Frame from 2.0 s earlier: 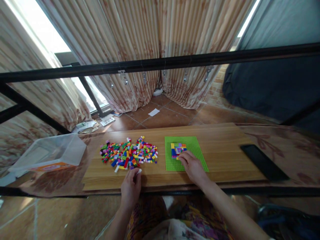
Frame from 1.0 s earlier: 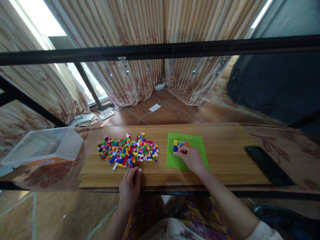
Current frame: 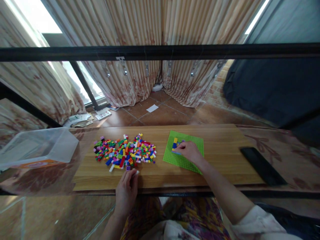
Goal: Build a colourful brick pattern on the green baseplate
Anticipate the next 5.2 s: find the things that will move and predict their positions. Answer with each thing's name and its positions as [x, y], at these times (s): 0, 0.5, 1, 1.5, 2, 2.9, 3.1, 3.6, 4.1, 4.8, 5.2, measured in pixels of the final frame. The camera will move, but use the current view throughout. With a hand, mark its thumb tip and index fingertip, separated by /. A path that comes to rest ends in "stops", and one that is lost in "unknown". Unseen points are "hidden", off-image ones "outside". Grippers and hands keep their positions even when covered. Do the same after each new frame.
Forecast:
green baseplate with brick pattern: [183, 151] [183, 151] [183, 151] [184, 151] [184, 159] stops
long white brick: [137, 172] [137, 174] [173, 180] [204, 171] [192, 152] [183, 150] stops
narrow yellow brick: [174, 150] [173, 149] [175, 163] stops
left hand: [137, 175]/[138, 172] [138, 176]/[139, 173] [169, 182]/[170, 170] [184, 178]/[182, 165] [186, 192]/[186, 177] stops
right hand: [173, 149]/[176, 151] [175, 151]/[174, 151] [175, 183]/[170, 181] [207, 173]/[204, 171] [193, 153]/[191, 152] [184, 151]/[183, 150] [181, 153]/[181, 149] [185, 152]/[182, 148] [183, 152]/[181, 150] [183, 150]/[181, 149] [181, 150]/[179, 149]

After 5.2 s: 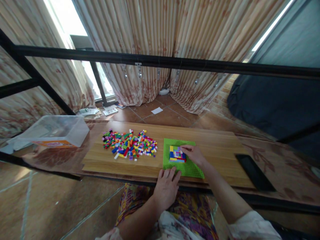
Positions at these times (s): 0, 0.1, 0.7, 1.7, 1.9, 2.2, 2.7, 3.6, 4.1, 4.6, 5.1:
long white brick: [181, 149] [181, 148] [180, 149] [161, 151] [144, 156] hidden hidden [128, 152] stops
yellow brick: hidden hidden hidden hidden hidden hidden hidden [128, 144] [167, 152] [192, 157] [190, 154]
left hand: [179, 185]/[181, 173] [179, 186]/[182, 173] [179, 185]/[181, 173] [184, 185]/[182, 172] [182, 188]/[183, 177] [158, 194]/[163, 183] [122, 176]/[125, 171] [121, 158]/[123, 151] stops
right hand: [180, 148]/[178, 148] [181, 148]/[178, 148] [180, 148]/[179, 149] [164, 153]/[160, 153] [146, 156]/[143, 157] [134, 154]/[129, 154] [124, 157]/[123, 154] [127, 147]/[126, 144] [164, 155]/[165, 150] [191, 158]/[190, 156] [191, 156]/[187, 155]

